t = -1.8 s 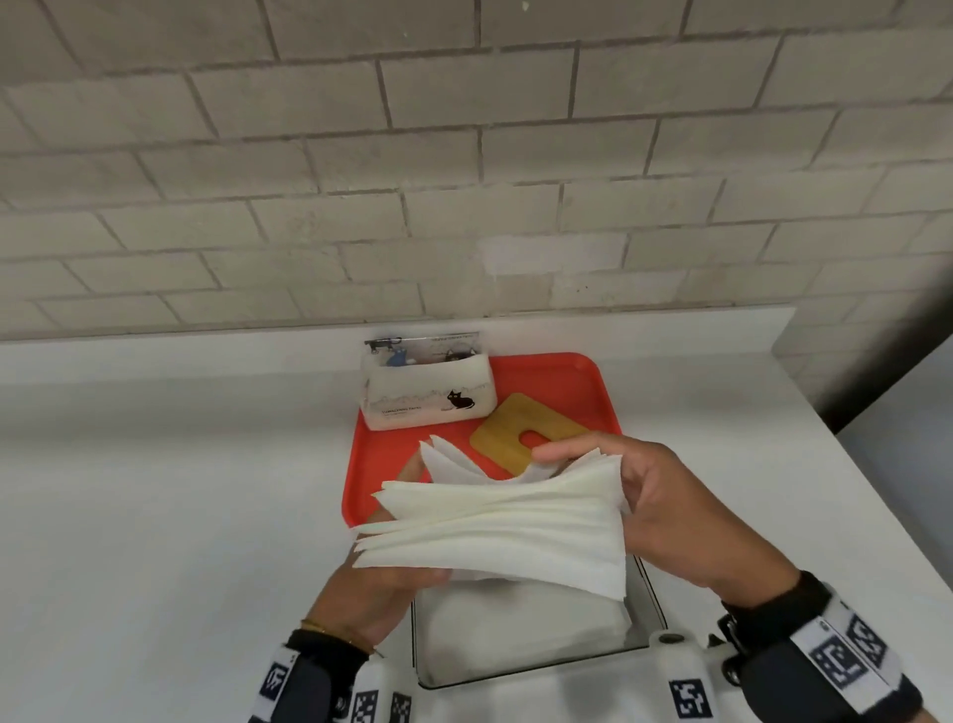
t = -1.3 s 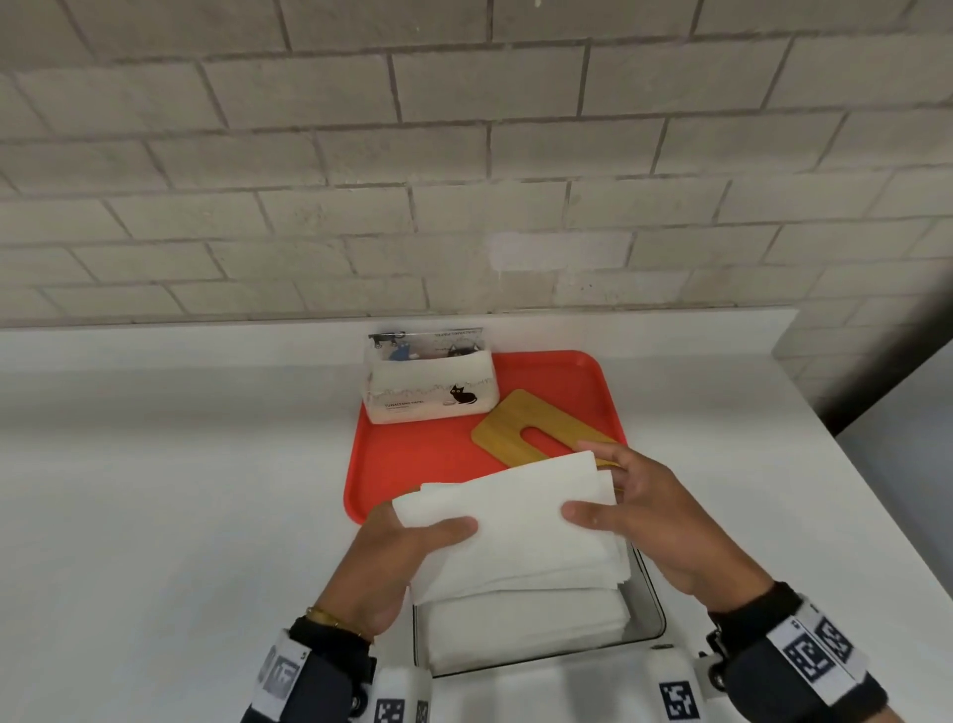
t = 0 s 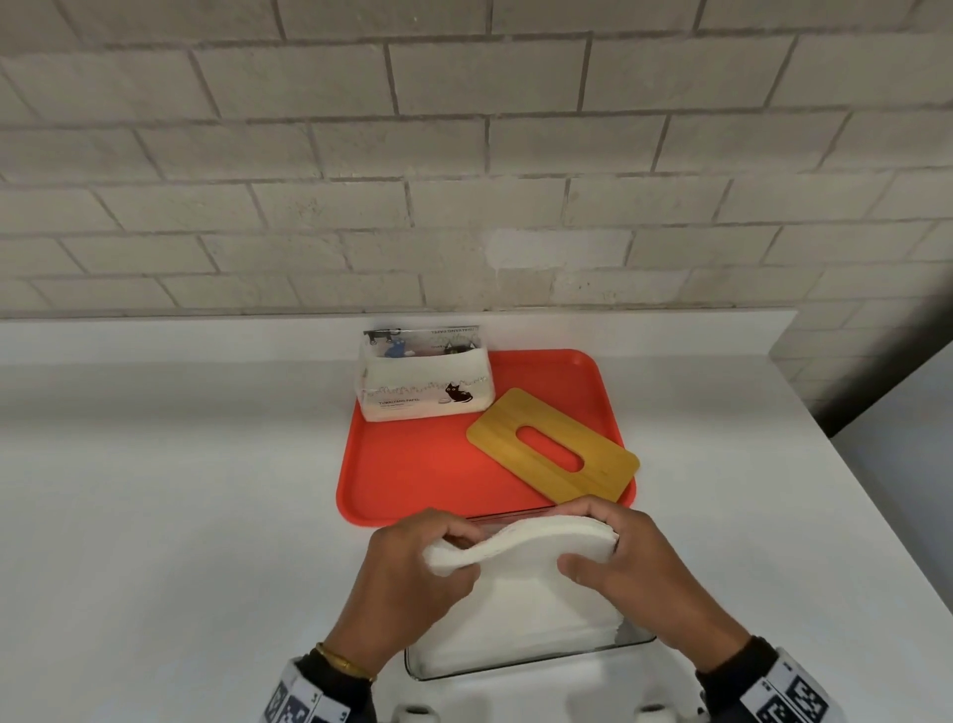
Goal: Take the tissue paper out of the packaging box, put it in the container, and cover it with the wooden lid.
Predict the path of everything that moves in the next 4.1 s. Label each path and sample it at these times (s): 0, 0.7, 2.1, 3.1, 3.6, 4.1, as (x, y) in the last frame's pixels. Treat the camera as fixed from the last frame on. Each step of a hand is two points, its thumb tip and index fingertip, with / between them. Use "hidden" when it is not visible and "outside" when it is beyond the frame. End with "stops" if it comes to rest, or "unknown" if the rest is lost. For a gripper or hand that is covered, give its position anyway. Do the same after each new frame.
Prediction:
stack of white tissues: (521, 566) (518, 587) (522, 594) (514, 593) stops
left hand: (474, 577)/(487, 543) (467, 575)/(464, 535) (494, 623)/(511, 555) (413, 407)/(404, 357) (414, 409)/(397, 360) (418, 376)/(403, 343)
right hand: (562, 564)/(548, 525) (564, 550)/(552, 515) (572, 575)/(533, 567) (590, 514)/(574, 503) stops

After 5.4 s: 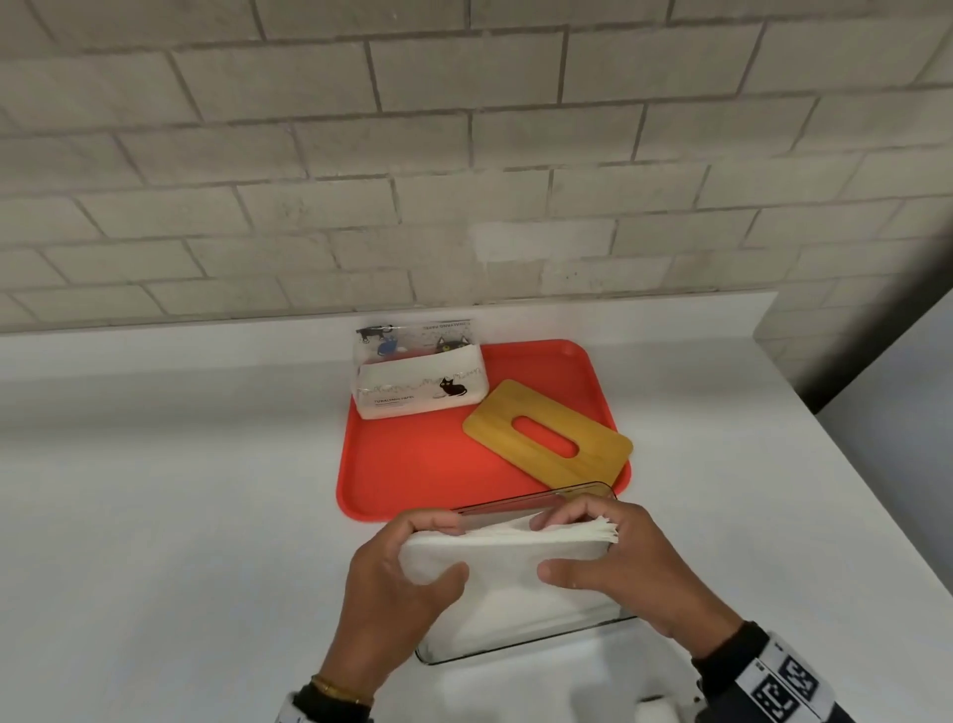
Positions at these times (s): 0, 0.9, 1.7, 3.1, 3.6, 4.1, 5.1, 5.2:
stack of white tissues: (509, 561) (516, 573) (519, 583) (519, 583) (519, 583) (519, 583) hidden hidden
stack of white tissues: hidden hidden hidden (427, 371) (405, 332) (512, 536) (518, 565) (518, 567)
left hand: (465, 574)/(457, 522) (463, 568)/(465, 524) (462, 516)/(465, 500) (409, 394)/(394, 352) (382, 343)/(369, 305) (475, 566)/(446, 534) (464, 547)/(440, 492) (462, 547)/(440, 493)
right hand: (541, 574)/(550, 537) (565, 535)/(558, 504) (577, 534)/(564, 518) (593, 496)/(572, 484) (591, 451)/(585, 434) (558, 540)/(551, 517) (566, 524)/(567, 487) (567, 525)/(568, 489)

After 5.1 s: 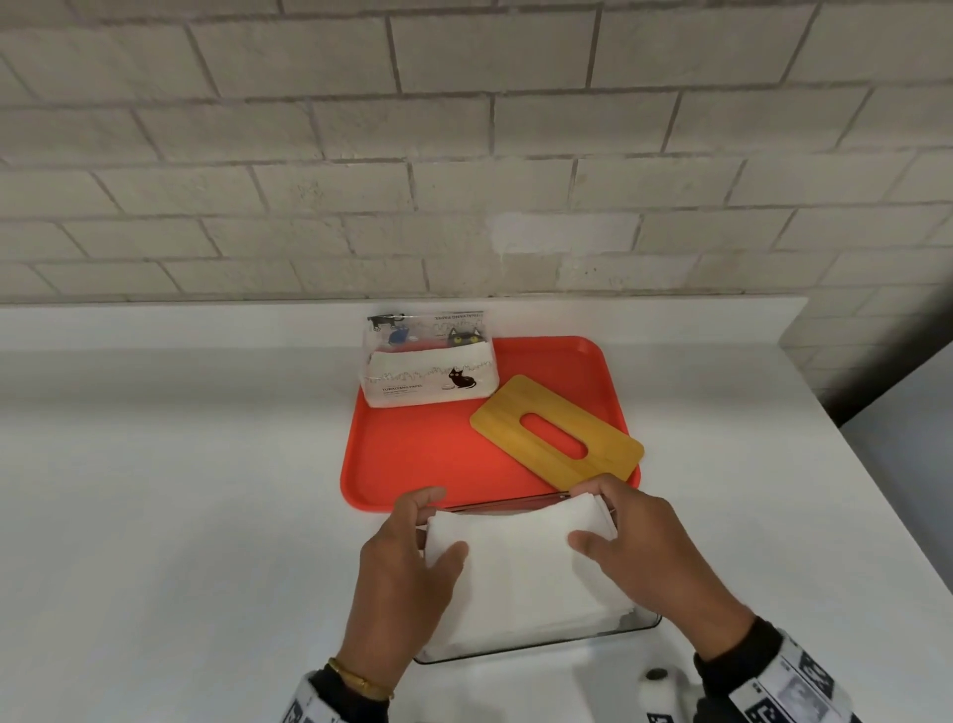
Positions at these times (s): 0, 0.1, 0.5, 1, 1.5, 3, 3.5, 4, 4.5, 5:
stack of white tissues: (518, 566) (518, 568) (518, 573) (530, 576) (531, 577) (525, 596) stops
stack of white tissues: hidden hidden hidden hidden hidden hidden (442, 365) (425, 343) (492, 497) (524, 561)
left hand: (463, 546)/(442, 489) (462, 545)/(442, 489) (461, 564)/(444, 505) (501, 648)/(493, 563) (482, 634)/(495, 522) (414, 386)/(410, 344) (416, 387)/(403, 335) (412, 345)/(401, 325) (434, 489)/(406, 464) (485, 582)/(477, 547)
right hand: (570, 529)/(573, 491) (570, 531)/(573, 493) (566, 547)/(575, 497) (573, 591)/(559, 512) (571, 619)/(552, 508) (586, 550)/(589, 516) (585, 552)/(586, 515) (582, 517)/(583, 488) (534, 525)/(532, 427) (566, 579)/(558, 543)

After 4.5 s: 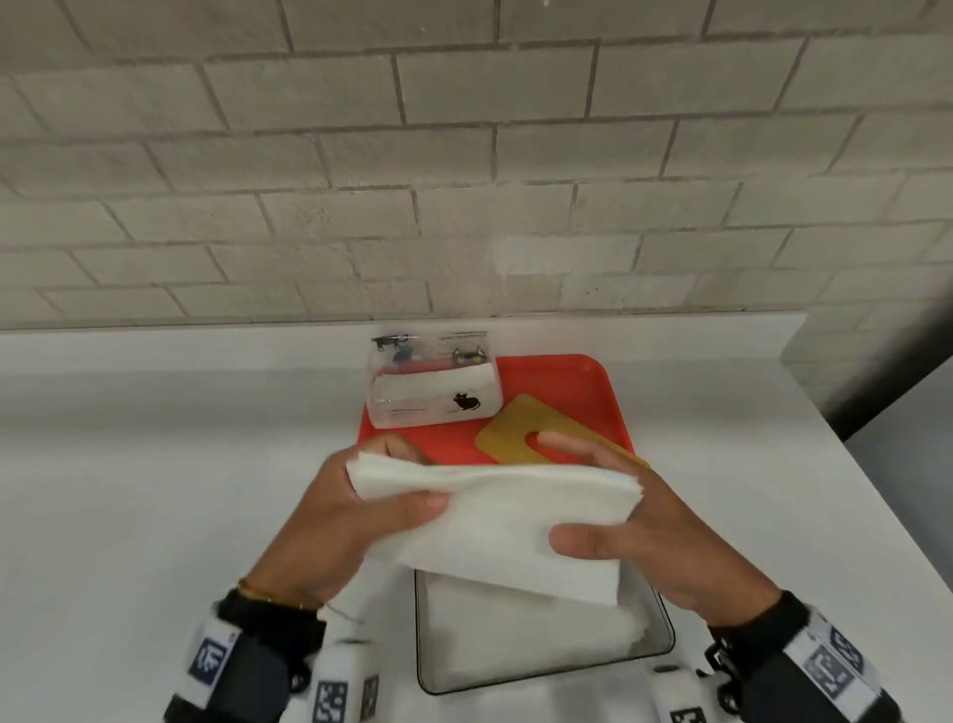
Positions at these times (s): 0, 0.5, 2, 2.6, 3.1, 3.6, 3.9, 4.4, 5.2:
stack of white tissues: (502, 522) (534, 585) (523, 584) (532, 597) stops
left hand: (445, 515)/(416, 489) (495, 607)/(487, 572) (456, 583)/(432, 518) (512, 636)/(490, 544) (504, 610)/(486, 520) (514, 614)/(501, 532) (517, 581)/(507, 548) (502, 585)/(495, 574) (495, 603)/(488, 589)
right hand: (545, 549)/(540, 448) (577, 603)/(568, 566) (585, 557)/(592, 510) (564, 598)/(543, 523) (563, 606)/(541, 521) (555, 586)/(548, 531) (555, 557)/(556, 549) (565, 574)/(569, 564) (577, 588)/(578, 579)

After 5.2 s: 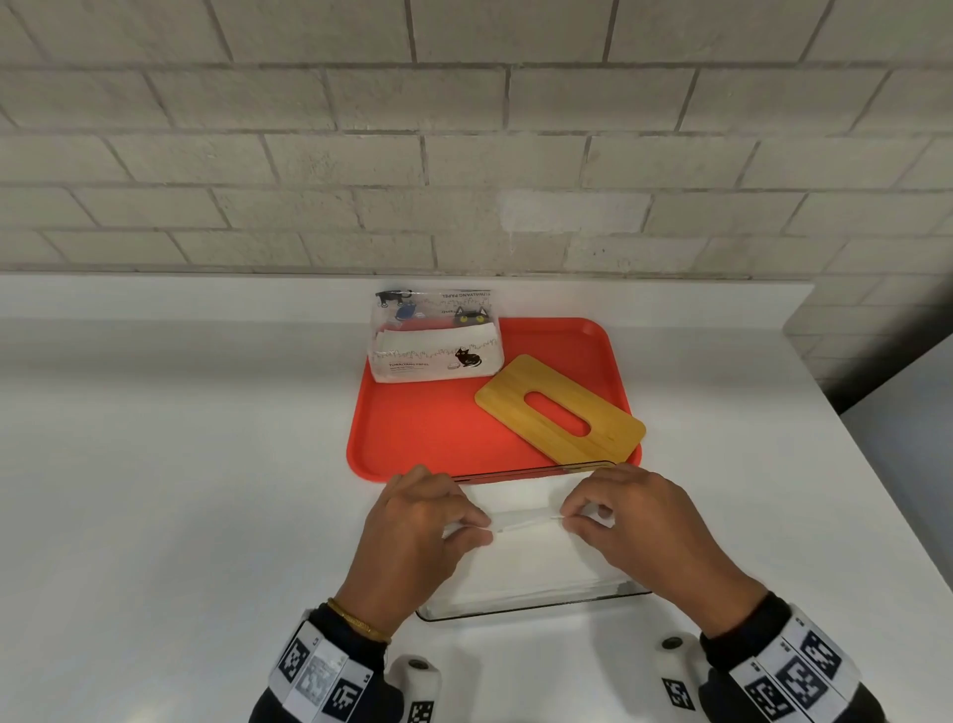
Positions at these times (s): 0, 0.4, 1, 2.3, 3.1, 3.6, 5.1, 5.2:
stack of white tissues: (527, 541) (526, 543) (525, 533) (529, 535) (524, 547) (521, 545) (590, 537) (590, 537)
left hand: (489, 544)/(483, 531) (480, 509)/(492, 495) (483, 513)/(483, 491) (496, 549)/(491, 537) (491, 572)/(491, 558) (486, 539)/(470, 544) (584, 614)/(527, 550) (576, 613)/(526, 550)
right hand: (569, 534)/(571, 525) (549, 520)/(531, 484) (539, 517)/(529, 489) (559, 546)/(559, 536) (571, 561)/(564, 548) (572, 533)/(572, 524) (553, 463)/(574, 449) (566, 453)/(578, 438)

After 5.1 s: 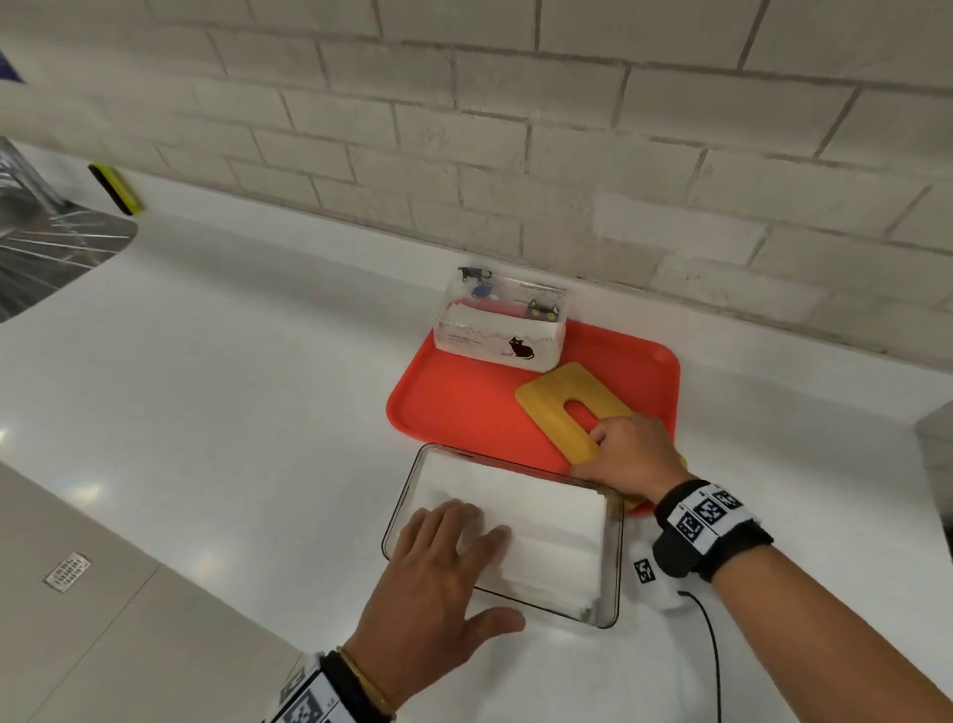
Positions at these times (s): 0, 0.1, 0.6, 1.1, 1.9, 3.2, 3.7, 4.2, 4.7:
wooden lid with slot: (591, 426) (594, 427) (517, 500) (498, 521) (492, 518) (510, 517) (510, 530) (513, 538) (513, 539)
left hand: (524, 615)/(499, 539) (519, 612)/(499, 538) (520, 609)/(497, 539) (513, 620)/(488, 548) (490, 605)/(480, 568) (424, 579)/(465, 437) (425, 586)/(455, 444) (494, 530)/(491, 496) (523, 541)/(504, 528)
right hand: (563, 473)/(593, 468) (577, 467)/(597, 458) (533, 614)/(534, 542) (523, 615)/(512, 549) (521, 601)/(512, 547) (560, 611)/(568, 458) (601, 623)/(578, 470) (541, 556)/(548, 495) (540, 522)/(541, 534)

